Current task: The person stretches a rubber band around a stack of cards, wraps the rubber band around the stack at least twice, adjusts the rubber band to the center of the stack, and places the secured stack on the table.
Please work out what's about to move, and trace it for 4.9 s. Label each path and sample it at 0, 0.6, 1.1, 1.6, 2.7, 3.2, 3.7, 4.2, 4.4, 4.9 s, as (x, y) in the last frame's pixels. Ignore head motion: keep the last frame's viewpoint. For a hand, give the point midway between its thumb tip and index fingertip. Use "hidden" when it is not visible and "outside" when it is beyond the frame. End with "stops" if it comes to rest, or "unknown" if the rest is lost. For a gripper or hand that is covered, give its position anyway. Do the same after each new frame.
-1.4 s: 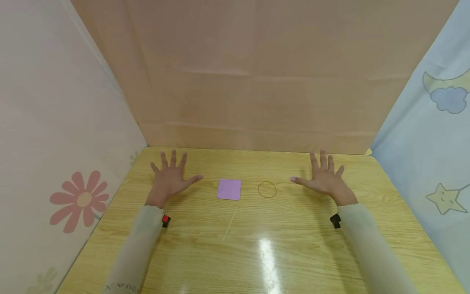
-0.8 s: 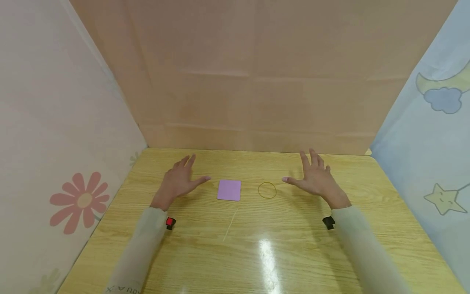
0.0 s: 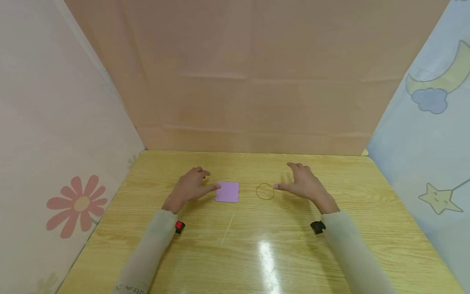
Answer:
left hand: (217, 182) (221, 185) (224, 187) (227, 191) stops
right hand: (286, 175) (281, 185) (278, 189) (275, 190) (277, 193) (278, 191) (278, 191) (280, 191) stops

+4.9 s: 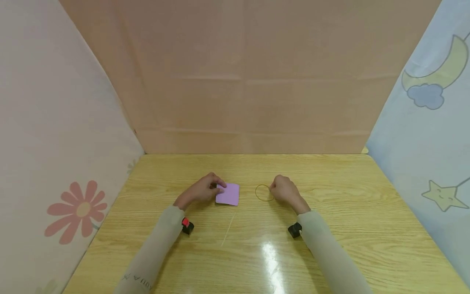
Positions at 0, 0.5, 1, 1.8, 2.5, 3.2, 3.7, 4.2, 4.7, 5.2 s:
stack of purple square cards: (228, 194) (230, 193) (235, 196) (241, 196) (245, 196) (243, 191) (240, 187) (237, 182) (235, 179) (234, 176)
yellow rubber band: (264, 193) (263, 192) (262, 194) (260, 190) (258, 185) (252, 183) (249, 181) (246, 178) (244, 176) (243, 175)
left hand: (227, 192) (225, 185) (228, 190) (233, 191) (238, 192) (236, 188) (233, 185) (231, 181) (229, 178) (226, 175)
right hand: (282, 192) (276, 191) (270, 188) (269, 186) (264, 183) (259, 184) (256, 187) (254, 189) stops

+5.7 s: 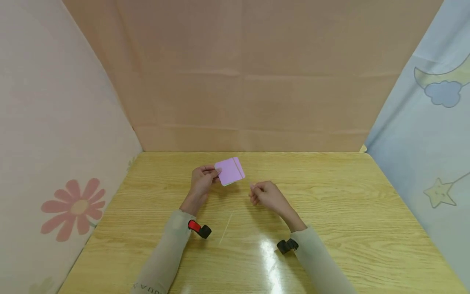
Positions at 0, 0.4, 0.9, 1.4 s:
yellow rubber band: (242, 175) (242, 175) (240, 172) (240, 161)
right hand: (255, 195) (254, 198) (245, 193) (252, 171)

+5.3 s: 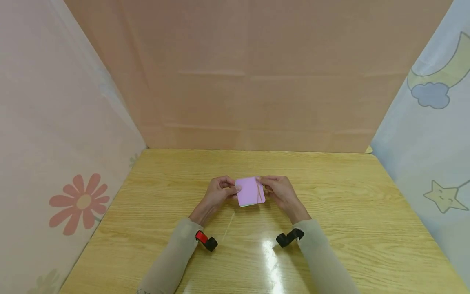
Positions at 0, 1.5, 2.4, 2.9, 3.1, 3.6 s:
yellow rubber band: (258, 191) (254, 193) (255, 196) (255, 198) (254, 198) (249, 195)
right hand: (261, 181) (261, 185) (261, 187) (256, 188) (253, 188) (257, 183)

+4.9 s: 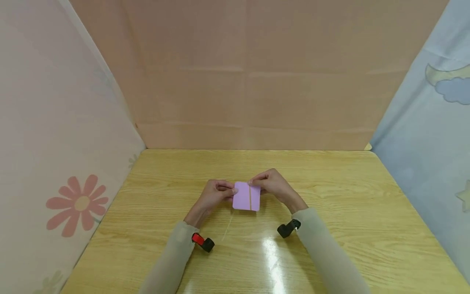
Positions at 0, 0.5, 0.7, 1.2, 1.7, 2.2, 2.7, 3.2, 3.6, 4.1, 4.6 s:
stack of purple square cards: (247, 196) (246, 196) (249, 198) (249, 196) (245, 193) (243, 191) (243, 191) (246, 190) (251, 184) stops
yellow rubber band: (250, 197) (249, 197) (251, 198) (251, 196) (248, 193) (245, 191) (245, 191) (249, 190) (253, 185) stops
left hand: (240, 192) (240, 192) (243, 193) (243, 191) (238, 189) (235, 188) (236, 189) (239, 189) (252, 196) (261, 198) (263, 198)
right hand: (253, 185) (251, 185) (251, 186) (252, 185) (254, 183) (257, 188) (258, 189) (262, 188) (266, 183) stops

